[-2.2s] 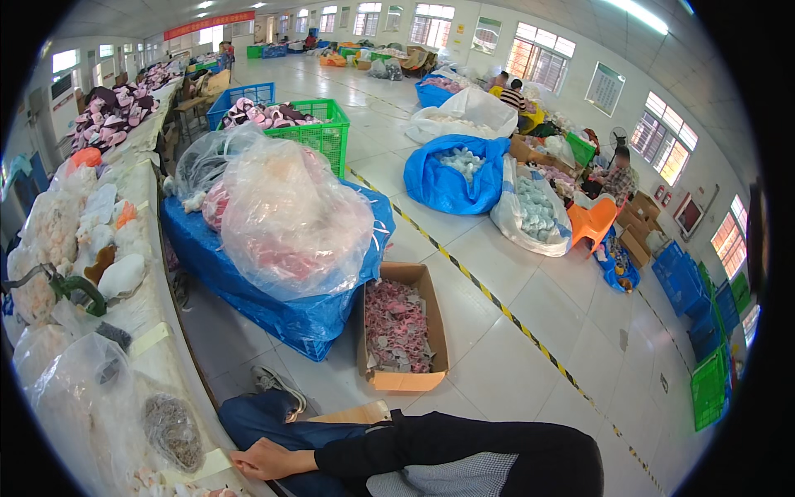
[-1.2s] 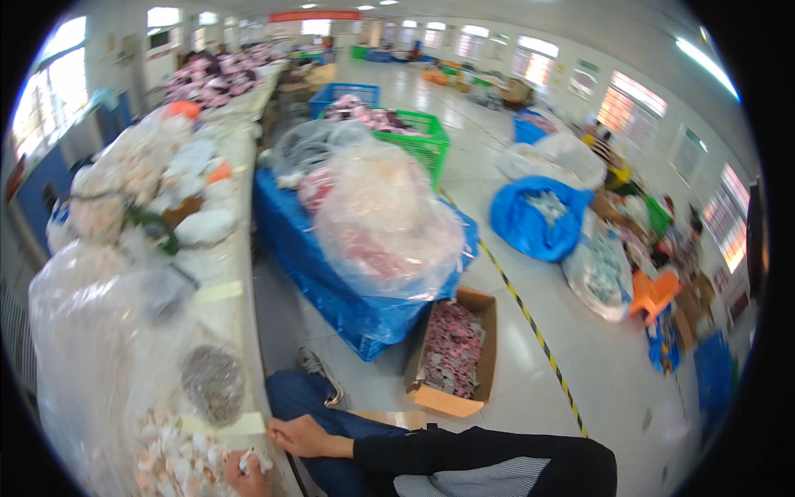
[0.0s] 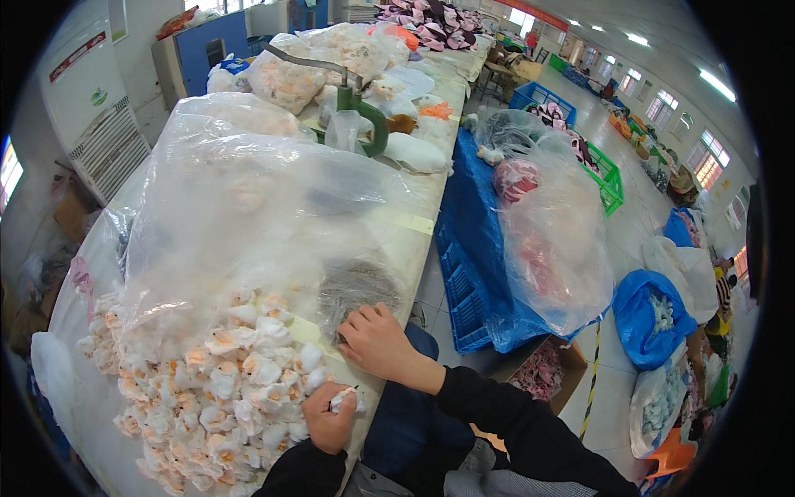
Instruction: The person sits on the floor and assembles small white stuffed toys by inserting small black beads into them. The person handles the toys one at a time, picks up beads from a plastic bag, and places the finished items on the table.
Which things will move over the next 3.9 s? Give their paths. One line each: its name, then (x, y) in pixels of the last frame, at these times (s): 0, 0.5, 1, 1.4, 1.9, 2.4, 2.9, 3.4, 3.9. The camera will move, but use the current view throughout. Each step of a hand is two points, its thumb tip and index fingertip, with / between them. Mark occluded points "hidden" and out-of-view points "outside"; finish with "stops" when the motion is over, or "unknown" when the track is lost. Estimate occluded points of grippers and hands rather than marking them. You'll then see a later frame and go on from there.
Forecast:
left hand: (350, 395)/(348, 392) (342, 394)/(341, 393) (350, 390)/(350, 388) (351, 392)/(351, 391) (354, 394)/(353, 392) (355, 394)/(354, 393) (361, 398)/(359, 394) stops
right hand: (346, 344)/(347, 336) (350, 345)/(352, 335) (355, 333)/(357, 330) (360, 384)/(361, 378) (365, 386)/(359, 378) (365, 392)/(363, 382) (370, 388)/(367, 385) (376, 395)/(377, 390) (373, 395)/(373, 390)

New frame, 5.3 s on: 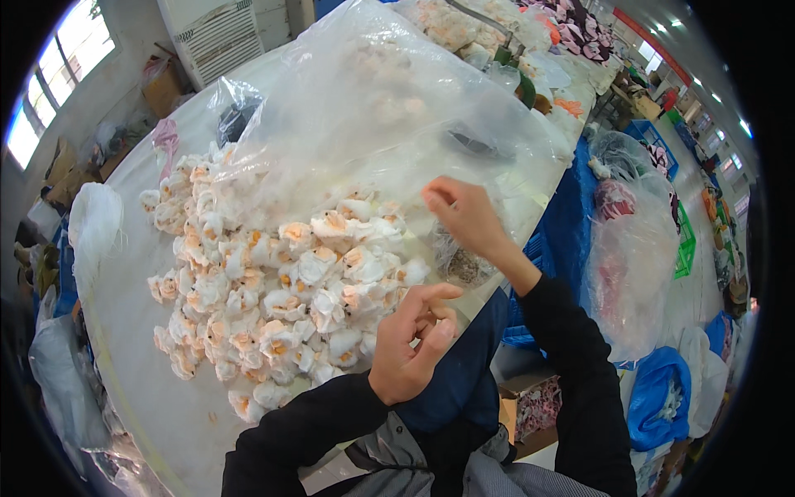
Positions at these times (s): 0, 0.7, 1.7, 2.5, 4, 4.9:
small white and peach plush toy: hidden (376, 205) (512, 300) (474, 307) (457, 315) (454, 317)
left hand: (442, 327)/(452, 290) outside/(35, 357) (500, 320)/(495, 285) (467, 317)/(466, 276) (459, 315)/(460, 300) (458, 325)/(467, 304)
right hand: (429, 195)/(429, 191) (377, 205)/(374, 197) (515, 313)/(525, 300) (485, 315)/(488, 317) (474, 315)/(474, 305) (467, 321)/(473, 318)

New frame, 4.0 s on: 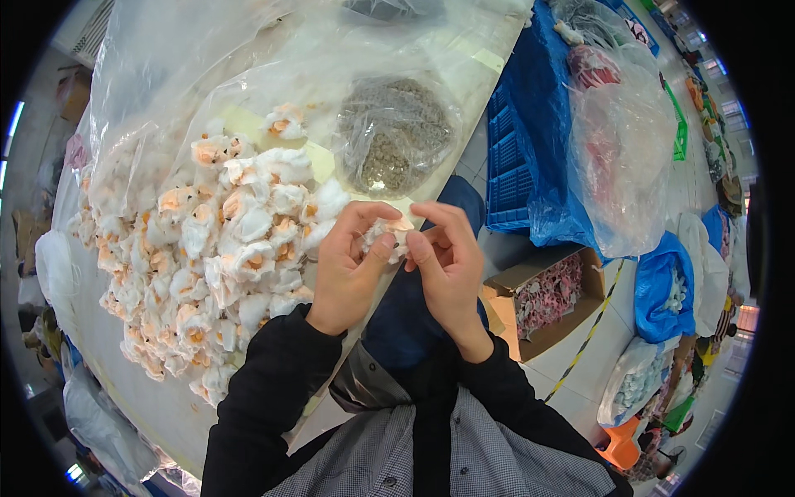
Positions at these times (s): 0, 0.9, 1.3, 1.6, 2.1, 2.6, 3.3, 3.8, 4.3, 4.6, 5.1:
small white and peach plush toy: (389, 239) (387, 241) (391, 252) (386, 248) (384, 251) (377, 262) (366, 252) (367, 250) (360, 254) (363, 255) (367, 255)
left hand: (391, 238)/(391, 216) (395, 251)/(401, 220) (400, 254)/(404, 232) (398, 250)/(395, 232) (387, 248)/(384, 237) (380, 255)/(377, 249) (368, 243)/(363, 238) (366, 239)/(362, 237) (361, 238)/(358, 237) (370, 237)/(359, 231) (375, 239)/(363, 237)
right hand: (412, 235)/(412, 220) (407, 243)/(414, 238) (410, 241)/(414, 239) (405, 237)/(408, 236) (377, 177)/(379, 168) (367, 177)/(374, 172) (385, 214)/(392, 208) (382, 234)/(383, 226) (379, 245)/(388, 236) stops

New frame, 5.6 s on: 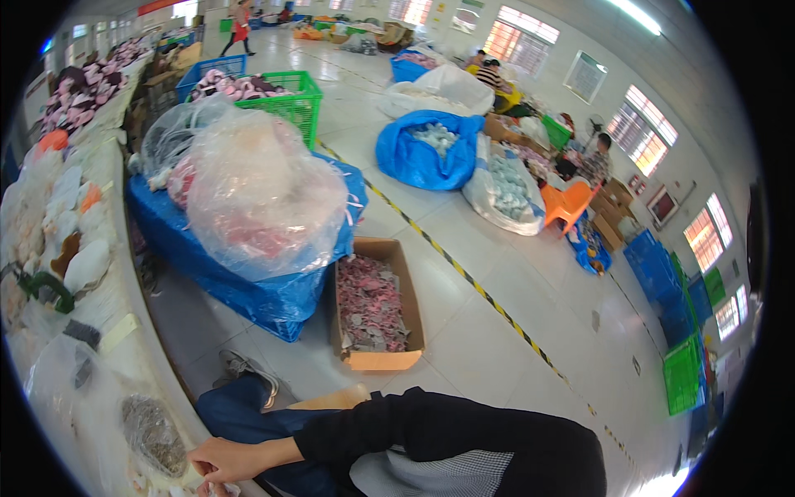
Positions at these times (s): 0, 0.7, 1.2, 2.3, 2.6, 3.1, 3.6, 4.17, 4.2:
small white and peach plush toy: (216, 488) hidden hidden hidden hidden (226, 486) (234, 486) stops
left hand: (212, 480)/(214, 480) (224, 477)/(216, 471) (223, 478)/(221, 474) (221, 479)/(222, 477) (222, 479)/(221, 476) (226, 479)/(225, 478) (229, 477)/(228, 479) stops
right hand: (208, 480)/(212, 471) (209, 478)/(218, 468) (206, 480)/(212, 465) (206, 479)/(210, 469) (210, 478)/(215, 473) (223, 476)/(227, 471) stops

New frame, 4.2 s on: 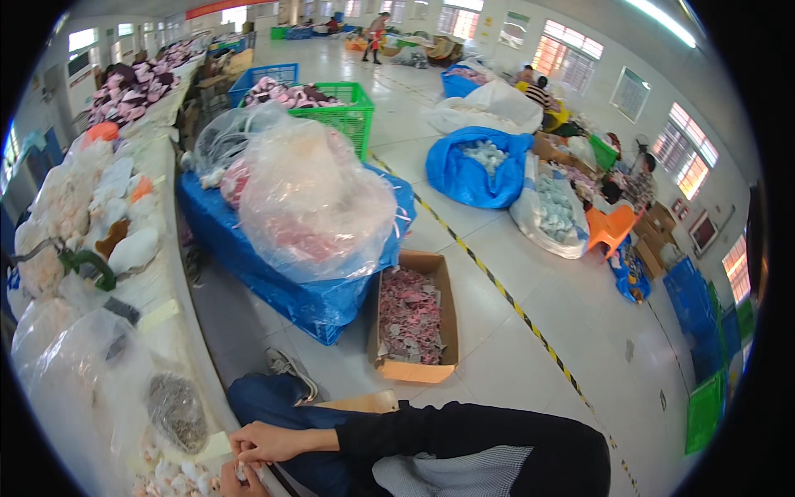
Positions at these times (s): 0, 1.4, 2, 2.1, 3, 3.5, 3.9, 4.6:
right hand: (242, 458)/(249, 455) (242, 456)/(249, 452) (235, 458)/(237, 452) stops

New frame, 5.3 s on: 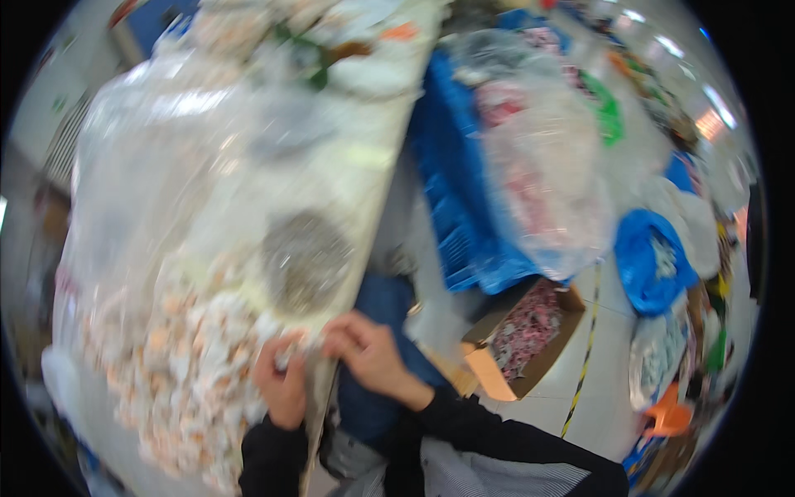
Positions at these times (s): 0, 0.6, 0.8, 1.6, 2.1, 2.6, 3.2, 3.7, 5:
small white and peach plush toy: (302, 347) (304, 333) (303, 335) (306, 345) (314, 342) (318, 345) (320, 368) (315, 372) (313, 359)
left hand: (298, 354)/(293, 341) (302, 352)/(297, 337) (306, 352)/(297, 339) (307, 352)/(301, 341) (309, 352)/(320, 345) (321, 359)/(319, 335) (329, 365)/(329, 355) (324, 368)/(322, 366) (297, 353)/(298, 340)
right hand: (330, 336)/(327, 330) (323, 329)/(321, 326) (320, 336)/(319, 332) (323, 345)/(328, 341) (325, 347)/(330, 342) (333, 354)/(336, 346) (334, 362)/(339, 360) (329, 362)/(336, 361) (330, 343)/(329, 345)

